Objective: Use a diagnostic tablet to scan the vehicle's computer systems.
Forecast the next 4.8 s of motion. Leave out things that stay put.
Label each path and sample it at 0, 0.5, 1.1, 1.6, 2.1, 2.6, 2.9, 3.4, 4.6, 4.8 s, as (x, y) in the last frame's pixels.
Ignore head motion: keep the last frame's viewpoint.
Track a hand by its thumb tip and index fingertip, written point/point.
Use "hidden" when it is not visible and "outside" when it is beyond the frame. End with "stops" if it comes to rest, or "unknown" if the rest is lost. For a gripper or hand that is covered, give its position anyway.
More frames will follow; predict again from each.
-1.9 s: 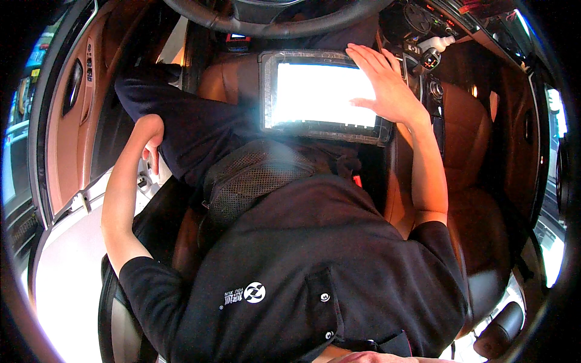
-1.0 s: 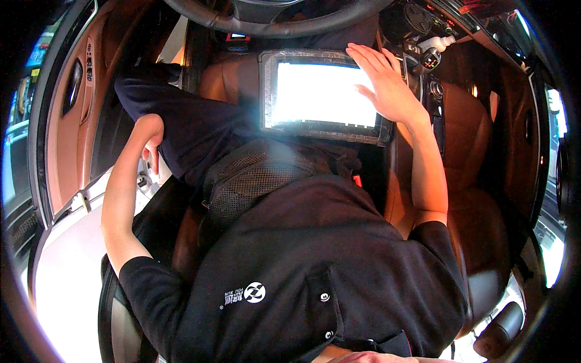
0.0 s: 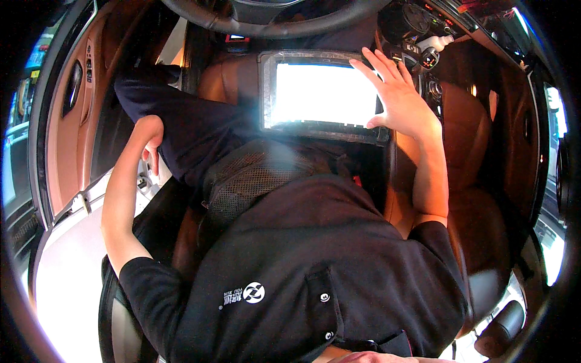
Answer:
left hand: (154, 165)/(154, 170) (151, 160)/(153, 168) (148, 145)/(155, 156) (158, 144)/(165, 155) (145, 145)/(157, 162) (144, 149)/(159, 166) (144, 148)/(160, 165) (147, 155)/(153, 168) (144, 150)/(153, 166) (144, 147)/(158, 163)
right hand: (374, 118)/(356, 59) (369, 78)/(357, 48) (367, 89)/(356, 50) (367, 90)/(355, 51) (363, 85)/(355, 49) stops

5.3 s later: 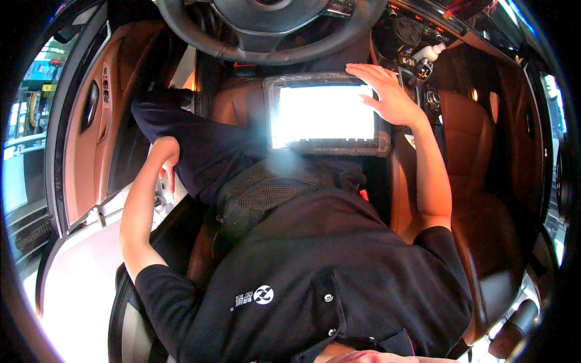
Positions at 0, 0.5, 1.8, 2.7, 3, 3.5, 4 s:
left hand: (161, 172)/(169, 187) (160, 171)/(171, 187) (163, 173)/(170, 186) (165, 177)/(170, 188) (169, 187)/(168, 186) (166, 180)/(166, 186) (169, 169)/(168, 171)

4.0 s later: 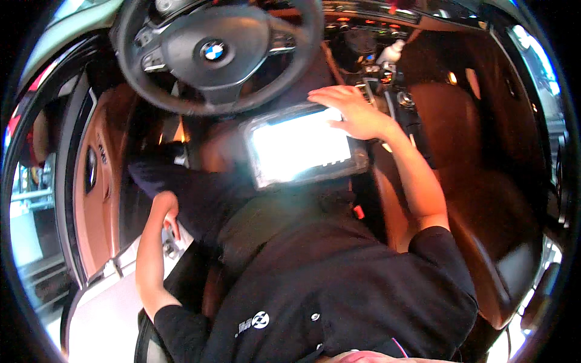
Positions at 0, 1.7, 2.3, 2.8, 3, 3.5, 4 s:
left hand: (171, 226)/(171, 228) (170, 228)/(171, 231) (164, 234)/(177, 245) (166, 230)/(177, 244) (172, 239)/(175, 246) (176, 244)/(172, 242) (174, 239)/(177, 244)

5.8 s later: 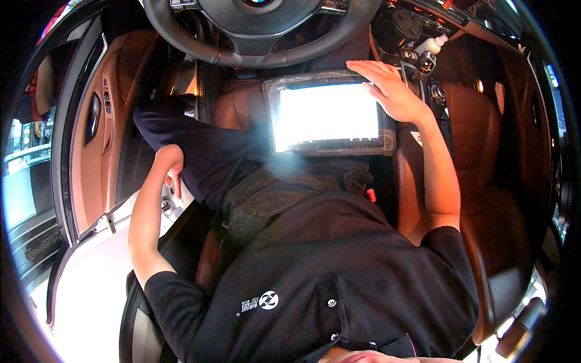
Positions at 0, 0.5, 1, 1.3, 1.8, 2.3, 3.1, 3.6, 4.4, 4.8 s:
left hand: (165, 174)/(178, 191) (174, 177)/(183, 190) (166, 173)/(179, 189) (168, 173)/(177, 188) (178, 188)/(176, 191) (172, 180)/(178, 191) (171, 179)/(179, 192) (178, 192)/(174, 193) (171, 182)/(177, 195) (170, 182)/(176, 195)
right hand: (367, 86)/(351, 64) (368, 87)/(352, 66) (367, 88)/(353, 64) (373, 121)/(352, 73) (379, 139)/(349, 83) stops

